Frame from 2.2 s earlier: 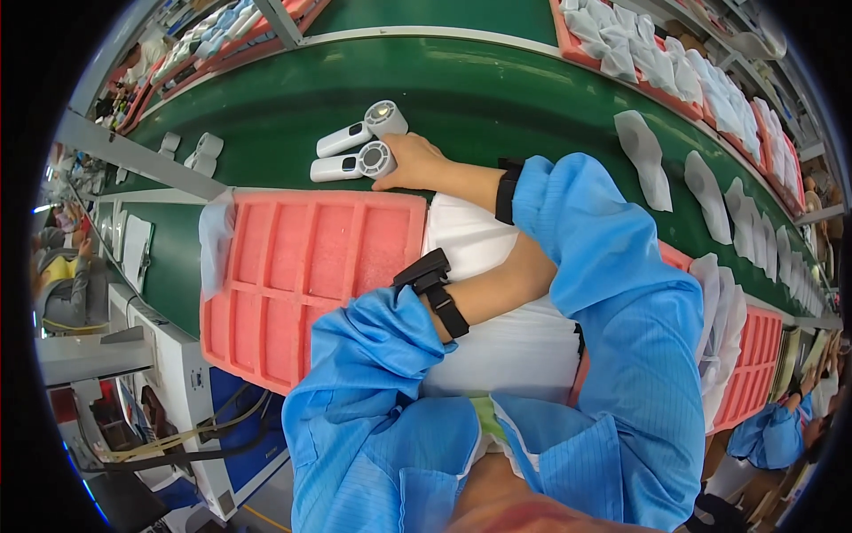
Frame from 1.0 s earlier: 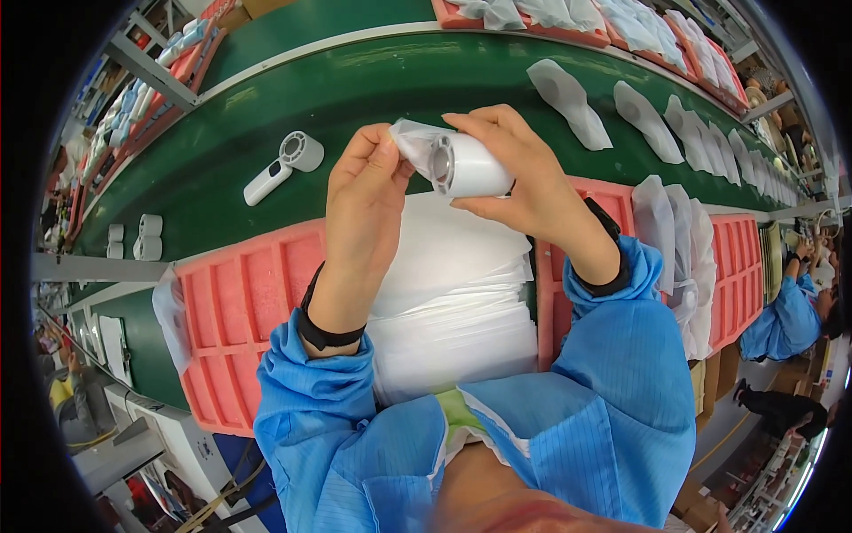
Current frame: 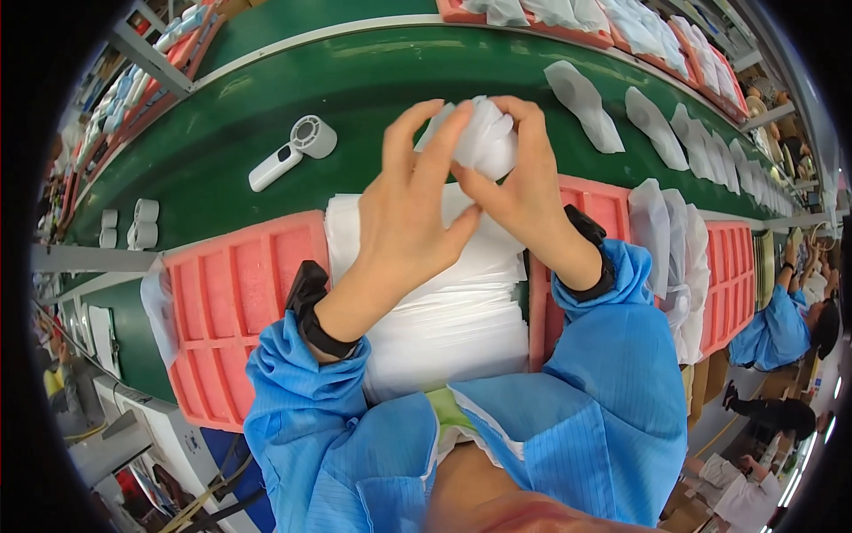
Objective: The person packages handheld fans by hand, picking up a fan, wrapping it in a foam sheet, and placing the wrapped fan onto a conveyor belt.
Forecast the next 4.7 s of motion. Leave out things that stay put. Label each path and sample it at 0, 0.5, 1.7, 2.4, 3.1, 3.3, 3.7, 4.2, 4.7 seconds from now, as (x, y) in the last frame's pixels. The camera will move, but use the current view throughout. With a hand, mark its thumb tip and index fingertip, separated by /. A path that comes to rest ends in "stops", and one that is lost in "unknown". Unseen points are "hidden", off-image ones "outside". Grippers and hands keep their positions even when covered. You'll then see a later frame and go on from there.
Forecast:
white handheld fan: (477, 140) (441, 117) (611, 113) stops
white handheld fan: (294, 151) (294, 151) (294, 151) (581, 131) (470, 178) (482, 161) (483, 142) (468, 122) (443, 151)
white foam wrapping sheet: (471, 137) (450, 117) (611, 113) stops
white foam wrapping sheet: hidden hidden (393, 230) (449, 219) (429, 145) (461, 144) (477, 141) (472, 120) (443, 152)
left hand: (469, 192)/(471, 128) (430, 168)/(400, 111) (493, 226)/(481, 201) (465, 178)/(458, 171) (418, 165)/(432, 152) (464, 203)/(471, 184) (472, 189)/(468, 125) (414, 157)/(390, 113) (413, 154)/(400, 146)
right hand: (459, 167)/(491, 105) (461, 179)/(463, 133) (398, 134)/(402, 75) (608, 149)/(614, 91) (467, 208)/(443, 128) (477, 193)/(458, 120) (461, 174)/(486, 107) (459, 177)/(468, 128) (457, 215)/(456, 174)

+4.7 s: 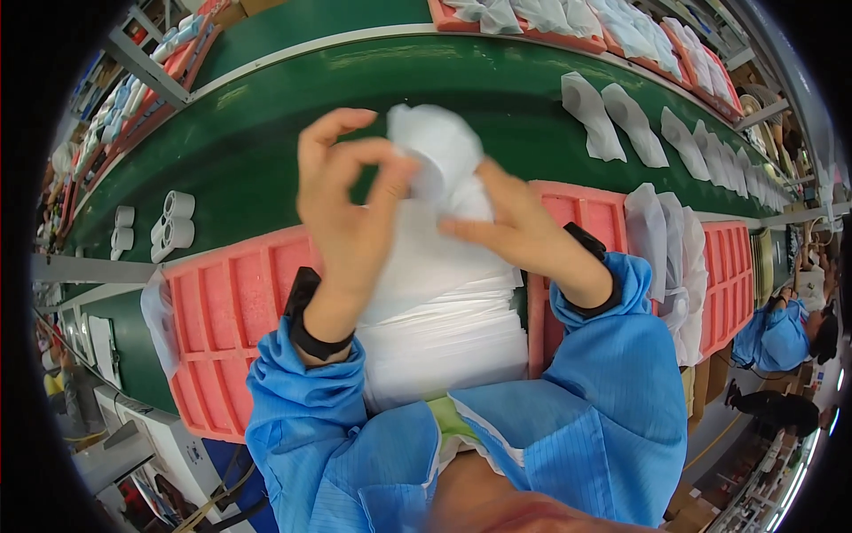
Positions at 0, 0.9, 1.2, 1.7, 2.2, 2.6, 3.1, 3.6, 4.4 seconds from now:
white handheld fan: (442, 163) (555, 110) (604, 120) stops
white handheld fan: (173, 236) (173, 236) (173, 228) (406, 158) (470, 146) (559, 133) (453, 169) (450, 176) (434, 132)
white foam wrapping sheet: (442, 163) (555, 110) (604, 120) stops
white foam wrapping sheet: hidden (410, 244) (410, 244) (410, 244) (410, 244) (443, 230) (414, 162) (441, 173) (434, 129)
left hand: (411, 165)/(397, 157) (204, 144)/(172, 146) (201, 219)/(180, 219) (395, 156)/(371, 114) (473, 229)/(463, 215) (452, 213)/(440, 211) (390, 168)/(403, 157) (453, 230)/(462, 192) (415, 193)/(371, 148)
right hand: (456, 226)/(455, 184) (567, 102)/(569, 75) (511, 110)/(512, 85) (412, 208)/(415, 147) (469, 164)/(479, 115) (559, 149)/(569, 93) (450, 207)/(441, 134) (451, 196)/(444, 135) (451, 181)/(462, 150)

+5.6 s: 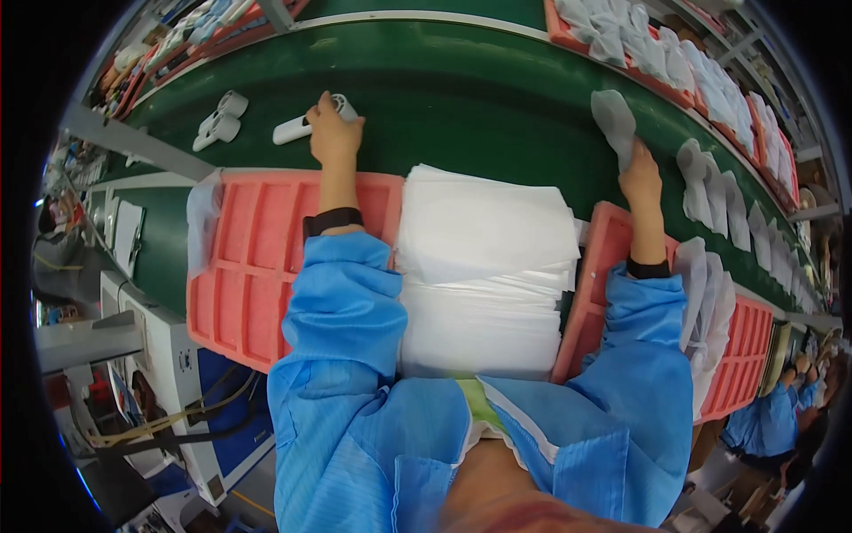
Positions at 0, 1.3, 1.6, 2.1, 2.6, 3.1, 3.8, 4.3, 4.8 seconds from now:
white handheld fan: (616, 127) (668, 156) stops
white handheld fan: (314, 121) (662, 190) (583, 181) (604, 163) (552, 145) (578, 162) (571, 202) (559, 166) (552, 150)
white foam wrapping sheet: (616, 127) (668, 156) stops
white foam wrapping sheet: (486, 224) (513, 218) (502, 158) (566, 152) (522, 153) (564, 165) (559, 205) (552, 164) (552, 154)
left hand: (361, 116)/(331, 98) (538, 189)/(535, 184) (514, 149)/(520, 147) (557, 213)/(566, 199) (541, 194)/(542, 128) (558, 221)/(551, 128) (564, 218)/(574, 163) (536, 171)/(529, 122) (541, 181)/(519, 171)
right hand: (619, 162)/(633, 139) (651, 214)/(652, 153) (547, 219)/(548, 144) (557, 193)/(584, 124) (539, 198)/(577, 132) (528, 208)/(526, 171) (519, 242)/(512, 202) (539, 211)/(536, 183) (572, 182)/(577, 156)

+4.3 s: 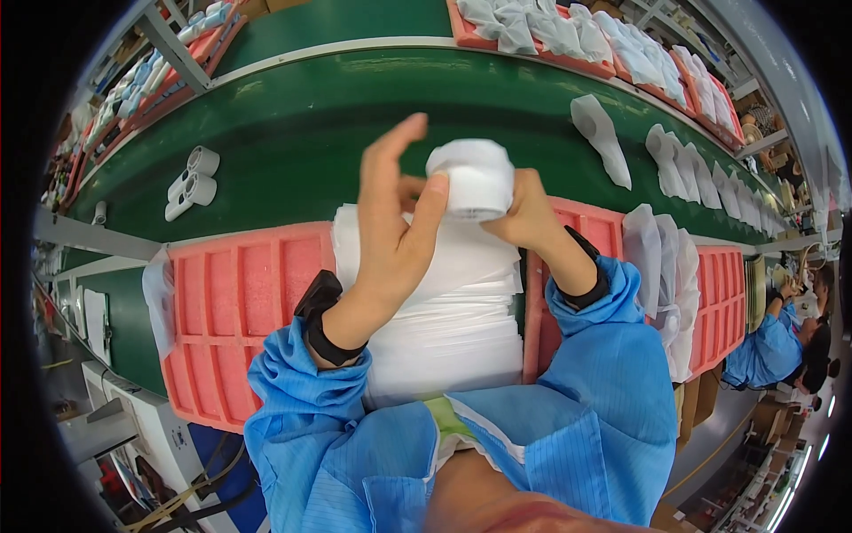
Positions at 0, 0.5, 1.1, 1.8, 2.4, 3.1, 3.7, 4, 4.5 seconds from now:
white handheld fan: (471, 180) (438, 176) (503, 112) (569, 136) stops
white handheld fan: (192, 195) (192, 195) (192, 195) (231, 174) (464, 157) (570, 148) (475, 192) (489, 182) (442, 189)
white foam wrapping sheet: (471, 175) (438, 176) (503, 112) (569, 136) stops
white foam wrapping sheet: hidden hidden (411, 248) (411, 248) (411, 248) (461, 234) (441, 170) (472, 166) (441, 190)
left hand: (452, 188)/(436, 139) (462, 195)/(437, 191) (369, 121)/(355, 116) (266, 167)/(233, 155) (489, 230)/(472, 213) (463, 213)/(454, 213) (418, 172)/(429, 175) (468, 221)/(473, 205) (453, 203)/(448, 152)
right hand: (473, 222)/(464, 195) (500, 185)/(499, 158) (530, 155)/(529, 130) (513, 145)/(517, 113) (455, 184)/(465, 134) (592, 159)/(578, 117) (461, 232)/(453, 153) (468, 211)/(473, 138) (459, 218)/(471, 164)

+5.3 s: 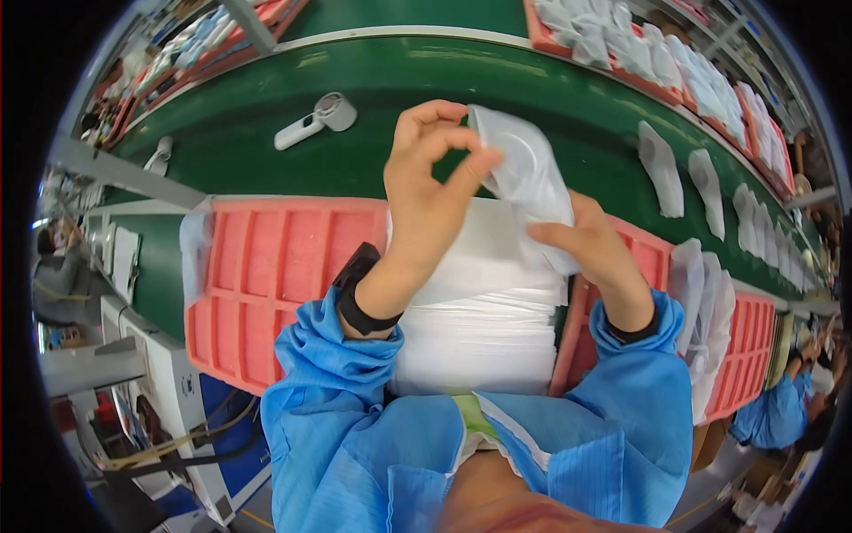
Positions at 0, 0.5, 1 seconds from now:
white handheld fan: (526, 180) (606, 129) (618, 146)
white handheld fan: (317, 120) (322, 127) (536, 157)
white foam wrapping sheet: (526, 180) (606, 129) (618, 146)
left hand: (490, 157)/(478, 151) (353, 117)/(327, 95) (544, 218)/(543, 176)
right hand: (531, 222)/(529, 192) (593, 162)/(604, 127) (530, 179)/(552, 142)

